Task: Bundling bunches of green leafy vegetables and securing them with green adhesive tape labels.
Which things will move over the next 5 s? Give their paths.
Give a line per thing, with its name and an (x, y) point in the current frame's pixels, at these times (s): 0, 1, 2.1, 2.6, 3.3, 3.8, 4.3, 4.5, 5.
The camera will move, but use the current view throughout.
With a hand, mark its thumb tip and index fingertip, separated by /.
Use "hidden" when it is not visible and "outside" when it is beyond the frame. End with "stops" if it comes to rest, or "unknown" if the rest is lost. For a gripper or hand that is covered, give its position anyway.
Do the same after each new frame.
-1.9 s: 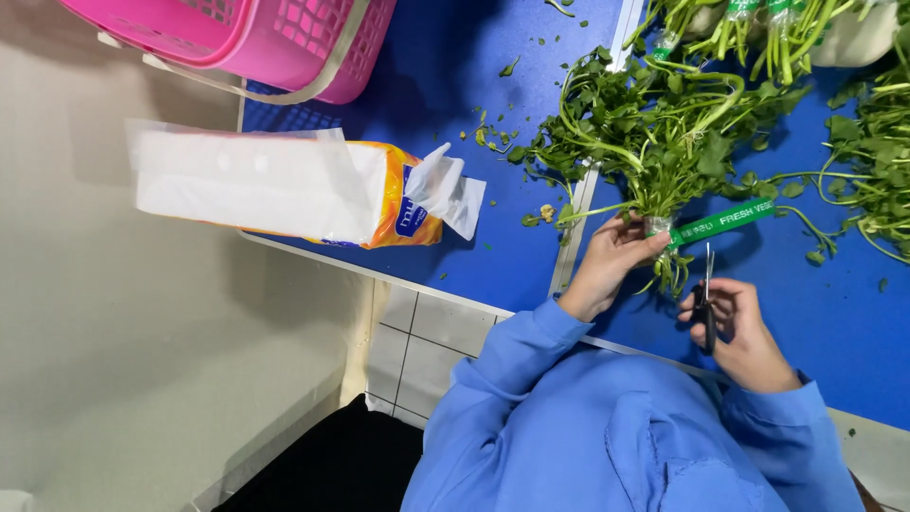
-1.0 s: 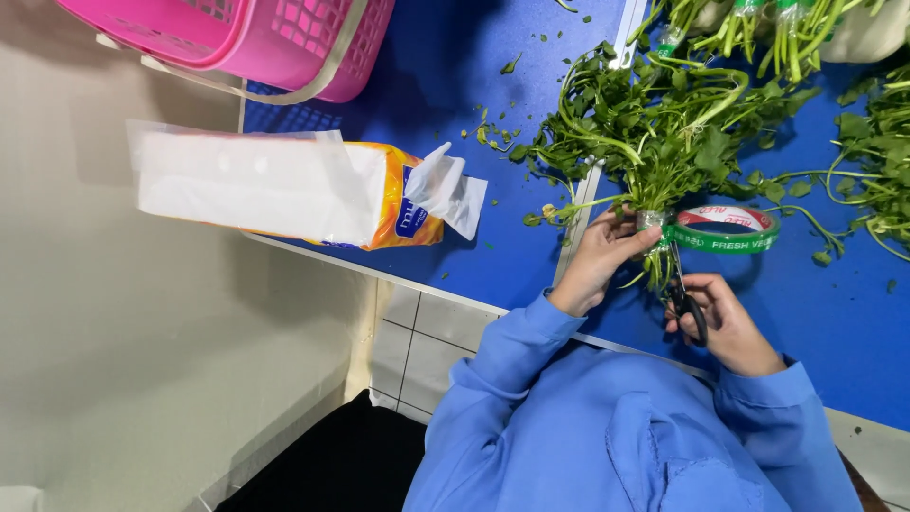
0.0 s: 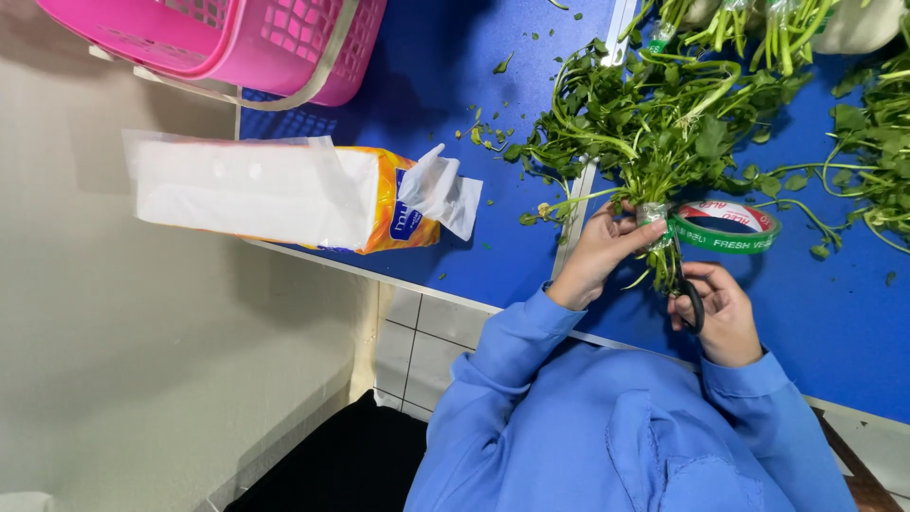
taped bunch of dark leafy greens: (653, 135) (655, 139) (662, 193) (622, 140) (633, 120) outside (588, 3) stops
black-handled scissors: (682, 282) (691, 280) (815, 297) (756, 296) (764, 296) (740, 293) (789, 258) (751, 243) (758, 245)
left hand: (661, 225)/(636, 217) (658, 229)/(658, 216) (605, 292)/(624, 268) (573, 161)/(566, 161) (533, 124)/(485, 108) outside (604, 176)/(583, 140) (658, 253)/(655, 222) (704, 333)/(693, 330)
right hand: (678, 299)/(680, 270) (697, 296)/(686, 271) (789, 314)/(806, 279) (732, 321)/(762, 269) (739, 324)/(763, 275) (719, 318)/(740, 266) (776, 285)/(822, 239) (743, 277)/(788, 236) (741, 285)/(751, 269)

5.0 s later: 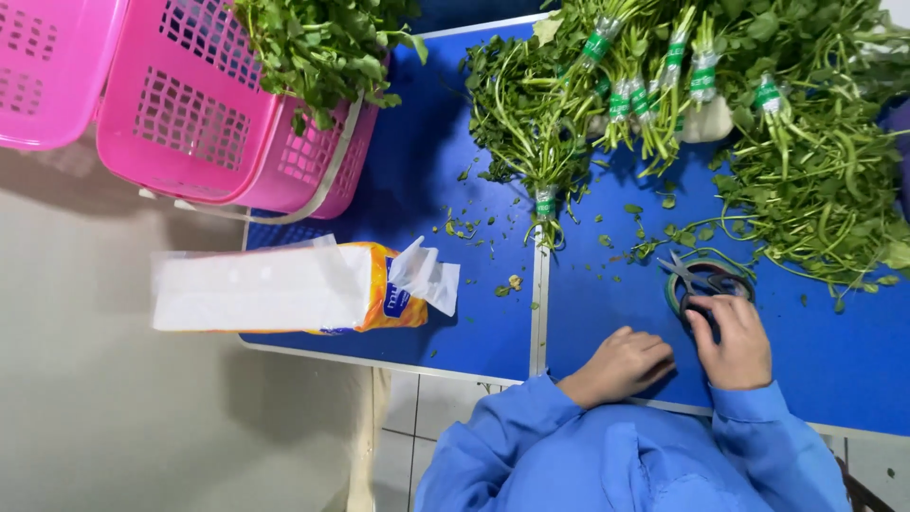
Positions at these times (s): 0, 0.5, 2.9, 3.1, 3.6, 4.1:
taped bunch of long-stemmed greens: (614, 20) (614, 20) outside (678, 56) (664, 73) (658, 65)
left hand: (673, 363)/(664, 362) (678, 350)/(660, 357) (654, 277)/(639, 288) (644, 271)/(647, 266) (634, 169)/(617, 144) (632, 155)/(625, 148)
right hand: (692, 316)/(695, 302) (673, 348)/(677, 361) (725, 50)/(705, 39) (679, 190)/(634, 157) (691, 188)/(681, 179) (689, 224)/(678, 217)

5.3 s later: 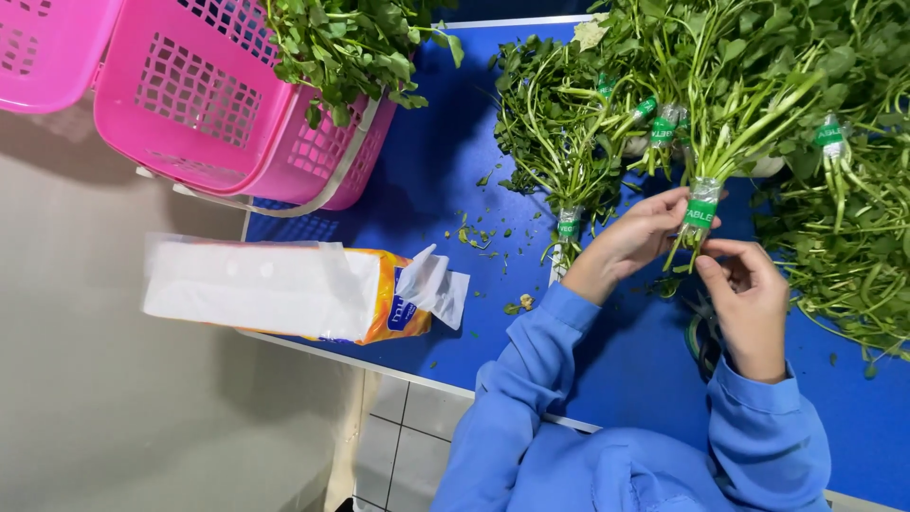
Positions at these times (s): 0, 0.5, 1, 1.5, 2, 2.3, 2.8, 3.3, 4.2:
left hand: (689, 206)/(711, 197) (686, 198)/(714, 204) (691, 203)/(704, 197) (695, 205)/(690, 214) (688, 203)/(683, 199) (680, 202)/(683, 197) (686, 207)/(692, 191) (701, 221)/(698, 205) (680, 197)/(686, 191)
right hand: (701, 257)/(704, 247) (716, 251)/(704, 251) (727, 257)/(725, 250) (723, 243)/(718, 225) (696, 227)/(704, 200) (697, 223)/(701, 200) (704, 203)/(712, 206) (728, 200)/(728, 217) (707, 271)/(712, 228)

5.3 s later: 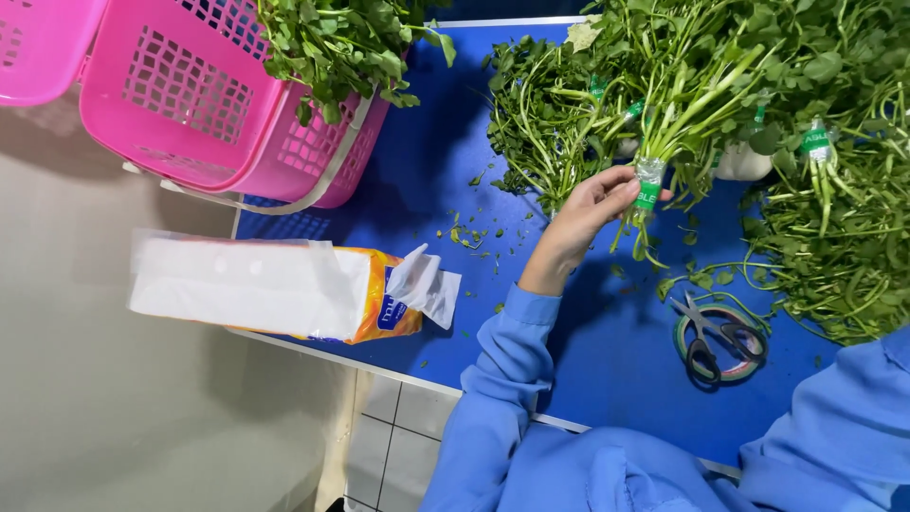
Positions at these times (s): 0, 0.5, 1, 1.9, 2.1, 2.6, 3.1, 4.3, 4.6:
taped bunch of long-stemmed greens: (682, 88) (719, 121) (720, 129) (748, 161) (744, 159) (735, 155) (734, 163) (709, 160) (714, 158)
left hand: (636, 188)/(643, 177) (689, 240)/(685, 212) (689, 238)/(681, 216) (703, 284)/(709, 243) (698, 281)/(707, 238) (691, 273)/(700, 233) (691, 275)/(697, 234) (663, 262)/(668, 215) (664, 260)/(669, 217)

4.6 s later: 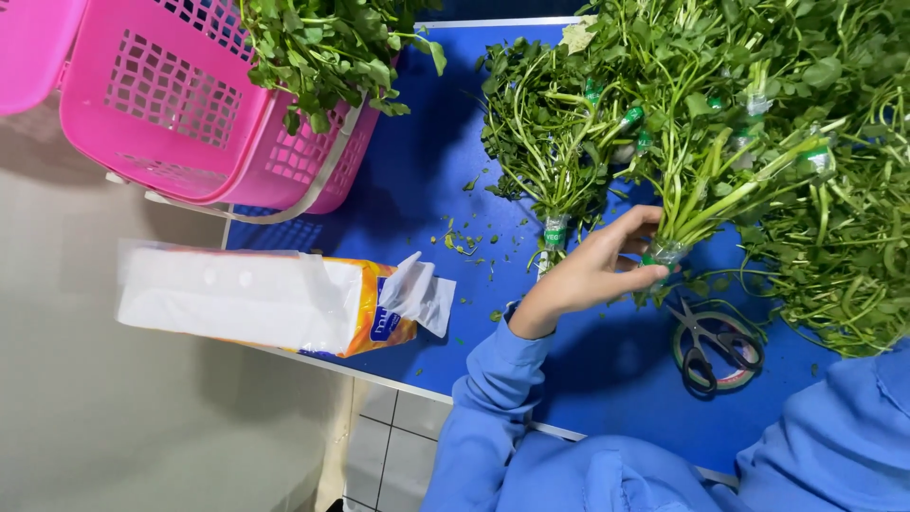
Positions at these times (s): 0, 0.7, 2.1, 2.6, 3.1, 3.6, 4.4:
taped bunch of long-stemmed greens: (714, 168) (722, 183) (728, 207) (725, 260) (711, 309) (695, 280) (674, 112)
left hand: (662, 272)/(667, 227) (680, 290)/(679, 247) (673, 300)/(688, 253) (627, 305)/(673, 289) (585, 293)/(646, 293) (568, 271)/(633, 261) (656, 242)/(652, 176)
right hand: (882, 227)/(873, 241) (812, 218)/(841, 211) (900, 216)/(888, 213) (792, 226)/(792, 212) (799, 222)/(785, 207) (749, 261)/(737, 242) (843, 223)/(829, 213)

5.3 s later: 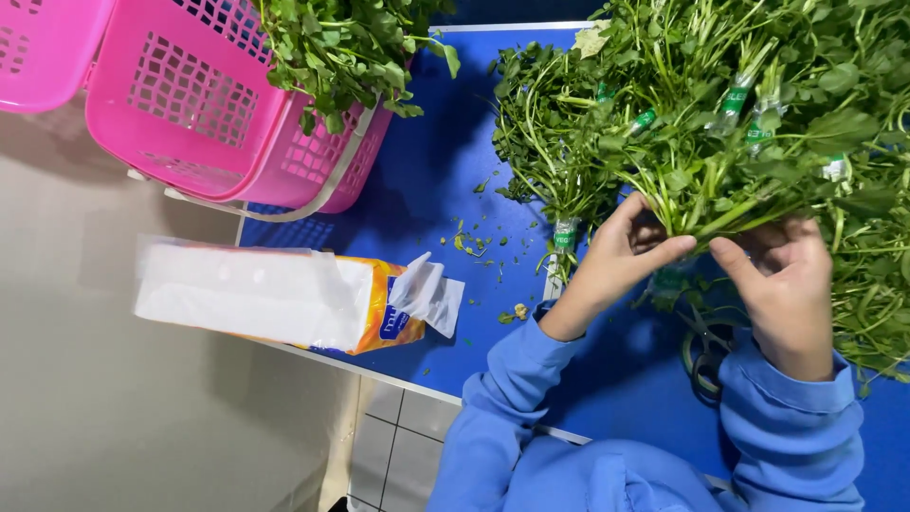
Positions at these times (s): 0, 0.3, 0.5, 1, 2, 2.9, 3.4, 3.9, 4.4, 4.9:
taped bunch of long-stemmed greens: (711, 178) (701, 181) (699, 181) (710, 195) (719, 209) (728, 215) (723, 210) (721, 202) (702, 192) (705, 195)
left hand: (687, 244)/(676, 215) (682, 236)/(655, 223) (682, 233)/(649, 223) (702, 251)/(688, 229) (684, 266)/(687, 241) (688, 269)/(693, 249) (684, 266)/(685, 243) (696, 262)/(679, 247) (686, 254)/(665, 232) (689, 252)/(659, 240)
right hand: (716, 240)/(745, 229) (725, 232)/(733, 231) (741, 232)/(762, 251) (749, 228)/(773, 215) (773, 223)/(782, 224) (766, 232)/(776, 230) (770, 219)/(779, 226) (815, 213)/(820, 231) outside/(891, 215) (801, 230)/(828, 222)

